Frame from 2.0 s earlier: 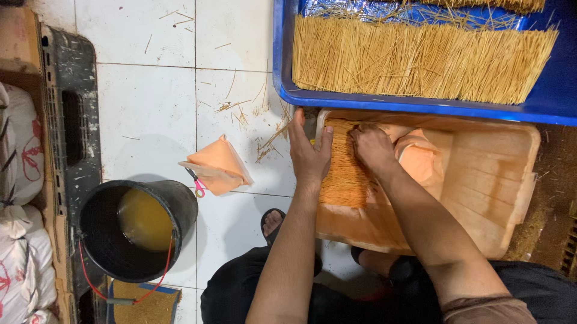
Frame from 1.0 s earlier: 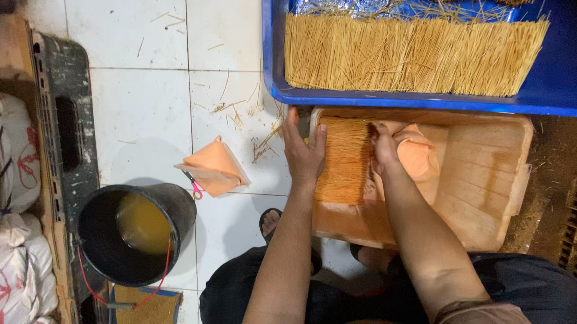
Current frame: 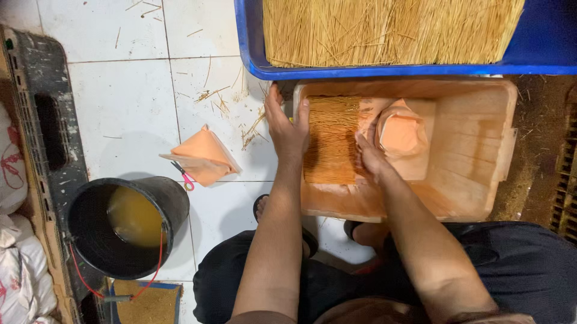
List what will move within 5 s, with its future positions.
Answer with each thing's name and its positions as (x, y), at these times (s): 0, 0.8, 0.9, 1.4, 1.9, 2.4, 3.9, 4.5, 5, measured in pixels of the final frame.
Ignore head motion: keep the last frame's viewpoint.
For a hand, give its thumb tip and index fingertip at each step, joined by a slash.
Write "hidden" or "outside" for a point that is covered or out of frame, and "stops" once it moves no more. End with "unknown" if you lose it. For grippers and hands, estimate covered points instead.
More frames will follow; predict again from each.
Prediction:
right hand: (358, 132)/(362, 133) (352, 155)/(348, 144) (344, 149)/(340, 145) (364, 113)/(365, 107) (399, 115)/(404, 115) (385, 127)/(388, 124) (379, 98)/(372, 101) (397, 113)/(398, 114) (383, 115)/(385, 108)

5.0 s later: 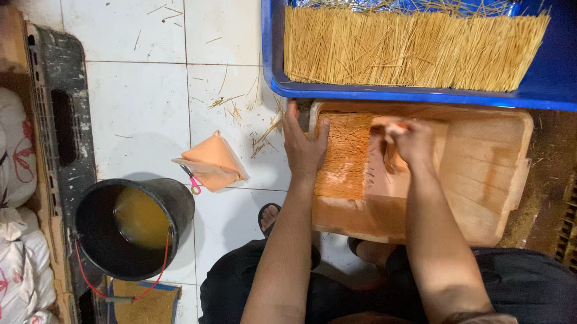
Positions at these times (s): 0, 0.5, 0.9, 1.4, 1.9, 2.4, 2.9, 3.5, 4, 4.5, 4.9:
right hand: (396, 134)/(397, 127) (374, 121)/(371, 121) (385, 118)/(375, 124) (382, 123)/(371, 138) (368, 152)/(380, 149) (339, 180)/(345, 160) (339, 176)/(342, 159) (336, 184)/(343, 164) (333, 190)/(340, 160) (334, 192)/(342, 160) (337, 195)/(340, 173)

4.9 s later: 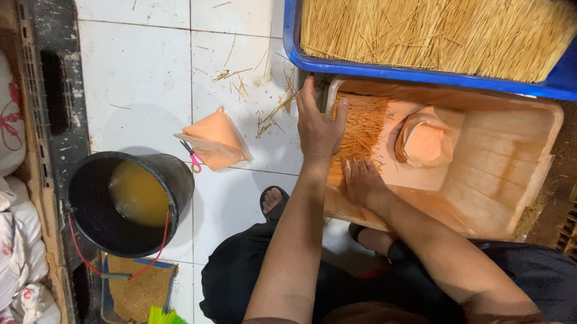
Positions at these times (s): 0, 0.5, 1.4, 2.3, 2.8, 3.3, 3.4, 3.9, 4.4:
right hand: (343, 182)/(347, 159) (339, 156)/(346, 147) (339, 155)/(341, 156) (352, 162)/(357, 150) (387, 136)/(384, 140) (390, 131)/(392, 136) (394, 134)/(386, 147) (377, 156)/(380, 159) (356, 160)/(358, 149)

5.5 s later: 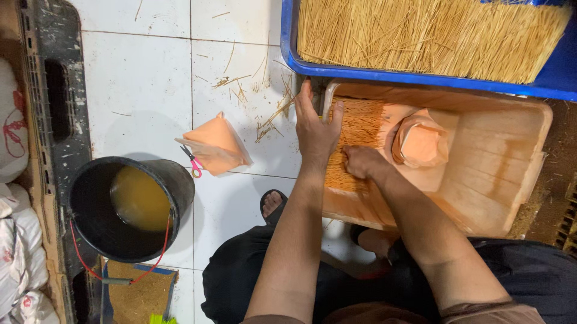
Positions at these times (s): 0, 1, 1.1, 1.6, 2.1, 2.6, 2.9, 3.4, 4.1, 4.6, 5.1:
right hand: (348, 163)/(345, 149) (357, 152)/(347, 132) (357, 150)/(352, 129) (350, 133)/(354, 118) (352, 133)/(357, 116) (360, 129)/(365, 125) (353, 127)/(355, 112) (394, 123)/(387, 128) (390, 133)/(383, 136) (386, 135)/(386, 135) (392, 128)/(386, 152)

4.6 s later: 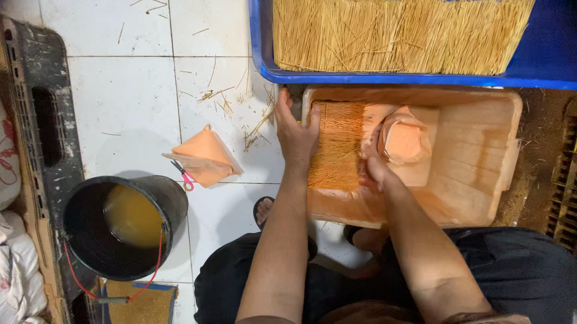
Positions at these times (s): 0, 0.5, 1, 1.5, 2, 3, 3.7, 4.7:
right hand: (370, 135)/(371, 135) (376, 128)/(373, 152) (384, 124)/(372, 136) (377, 111)/(370, 123) (333, 123)/(330, 105) (347, 120)/(345, 114) (377, 105)/(373, 114) (399, 138)/(403, 134)

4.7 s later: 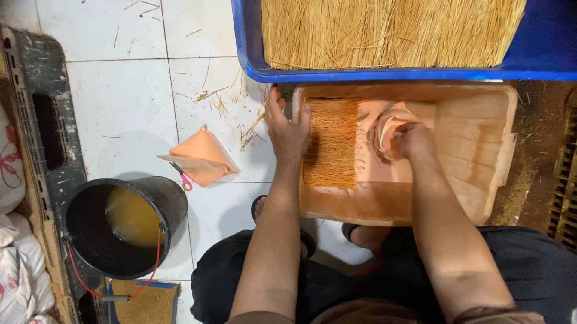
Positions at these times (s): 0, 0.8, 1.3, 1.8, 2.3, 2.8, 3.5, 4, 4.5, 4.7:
left hand: (306, 106)/(273, 87) (287, 100)/(258, 90) (301, 108)/(269, 95) stops
right hand: (395, 134)/(399, 131) (338, 141)/(330, 134) (366, 144)/(360, 142) (399, 133)/(403, 132) (386, 149)/(383, 136) (352, 154)/(347, 149) (337, 175)/(337, 159) (333, 185)/(331, 161) stops

